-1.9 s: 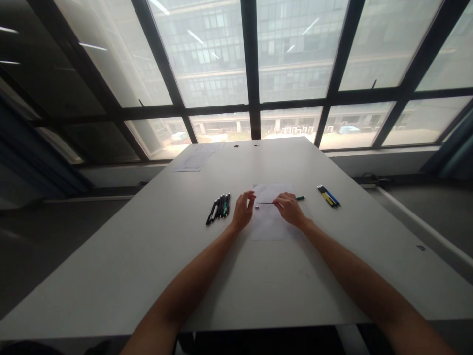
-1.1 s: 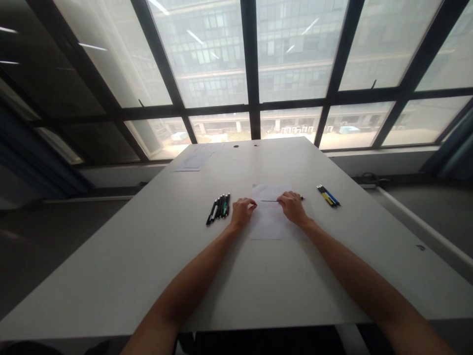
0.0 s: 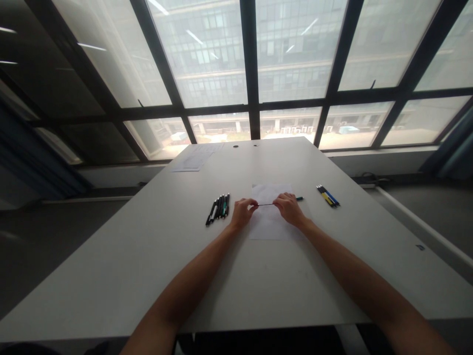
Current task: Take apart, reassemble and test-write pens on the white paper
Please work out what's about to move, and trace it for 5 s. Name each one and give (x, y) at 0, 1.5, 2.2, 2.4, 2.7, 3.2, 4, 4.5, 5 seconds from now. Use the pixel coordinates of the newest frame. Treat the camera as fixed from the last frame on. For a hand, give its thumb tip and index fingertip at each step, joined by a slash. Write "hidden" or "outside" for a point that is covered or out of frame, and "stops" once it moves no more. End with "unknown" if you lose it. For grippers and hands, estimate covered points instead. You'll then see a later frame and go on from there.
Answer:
green pen: (299, 198) (299, 198) (287, 201) (286, 199) (284, 200) (274, 205) (271, 206) stops
right hand: (275, 204)/(273, 205) (273, 204)/(271, 207) (284, 201)/(282, 202) (282, 199)/(280, 200) (280, 199)/(279, 201) (273, 204)/(270, 207) (268, 206)/(265, 208) stops

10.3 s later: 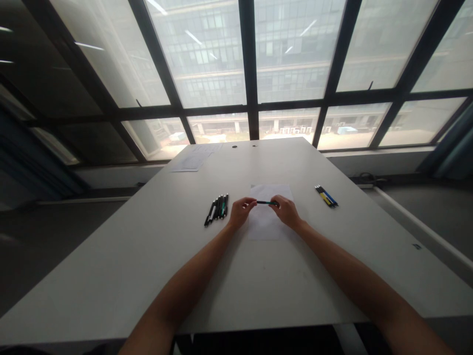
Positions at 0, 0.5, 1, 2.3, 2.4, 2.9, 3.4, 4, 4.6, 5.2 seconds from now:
green pen: (265, 202) (265, 202) (265, 197) (291, 202) (290, 201) (283, 201) (289, 198) (294, 196) (286, 198) (285, 199)
left hand: (257, 202)/(256, 202) (257, 203)/(256, 203) (253, 200)/(252, 199) (259, 204)/(261, 205) (260, 205)/(263, 204) (272, 223)/(280, 216) (264, 210)/(270, 204) (258, 212)/(261, 207) stops
right hand: (270, 205)/(270, 204) (270, 204)/(270, 204) (279, 192)/(278, 193) (298, 187)/(299, 195) (296, 186)/(297, 193) (288, 186)/(285, 192) (290, 187)/(276, 198) (281, 193)/(281, 195) (275, 201)/(278, 204) (275, 201)/(278, 204)

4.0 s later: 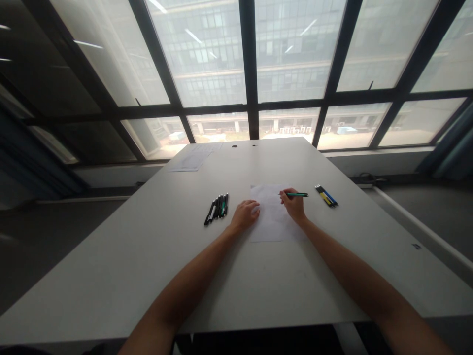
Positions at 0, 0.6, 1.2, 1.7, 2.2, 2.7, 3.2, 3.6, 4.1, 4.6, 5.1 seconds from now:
green pen: (294, 195) (286, 198) (285, 198) (287, 199) (273, 200) (273, 200) (274, 199) (274, 198) (311, 182) (317, 188) (315, 191)
left hand: (258, 211)/(261, 206) (260, 212)/(262, 206) (260, 212)/(261, 206) (259, 209)/(260, 202) (269, 218)/(271, 209) (269, 217)/(269, 210) (268, 218)/(270, 213) (267, 213)/(270, 204) (261, 212)/(265, 210) stops
right hand: (281, 192)/(281, 195) (275, 201)/(278, 204) (275, 201)/(278, 204) (283, 196)/(281, 188) (276, 204)/(270, 189) (271, 203)/(267, 192) (270, 203)/(266, 193) (273, 197)/(270, 187) (309, 182)/(310, 180) (318, 195)/(319, 191) (320, 194)/(320, 193)

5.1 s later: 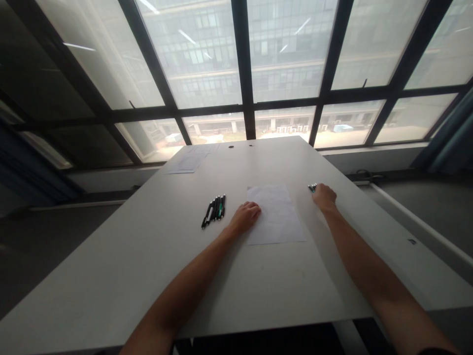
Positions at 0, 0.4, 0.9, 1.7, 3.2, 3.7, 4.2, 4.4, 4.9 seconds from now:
black pen: (206, 216) (206, 216) (206, 216) (206, 216) (206, 216) (205, 217) (205, 217) (205, 210) (256, 200)
left hand: (259, 213)/(262, 213) (259, 213)/(261, 213) (259, 213)/(261, 213) (255, 211)/(259, 209) (211, 207)/(208, 208) (210, 207)/(208, 207) (210, 205)/(207, 206) (210, 199)/(206, 200) (246, 195)/(245, 195)
right hand: (317, 193)/(317, 191) (317, 192)/(316, 191) (317, 192)/(317, 192) (280, 207)/(277, 207) (279, 205)/(276, 204) (279, 204)/(277, 204) (280, 202)/(277, 203) (279, 202)/(277, 203) (279, 198)/(275, 200)

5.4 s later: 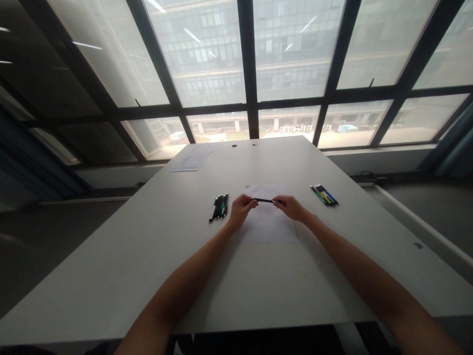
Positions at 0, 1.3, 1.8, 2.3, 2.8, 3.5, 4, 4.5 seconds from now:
right hand: (274, 203)/(272, 202) (275, 203)/(274, 205) (281, 196)/(281, 195) stops

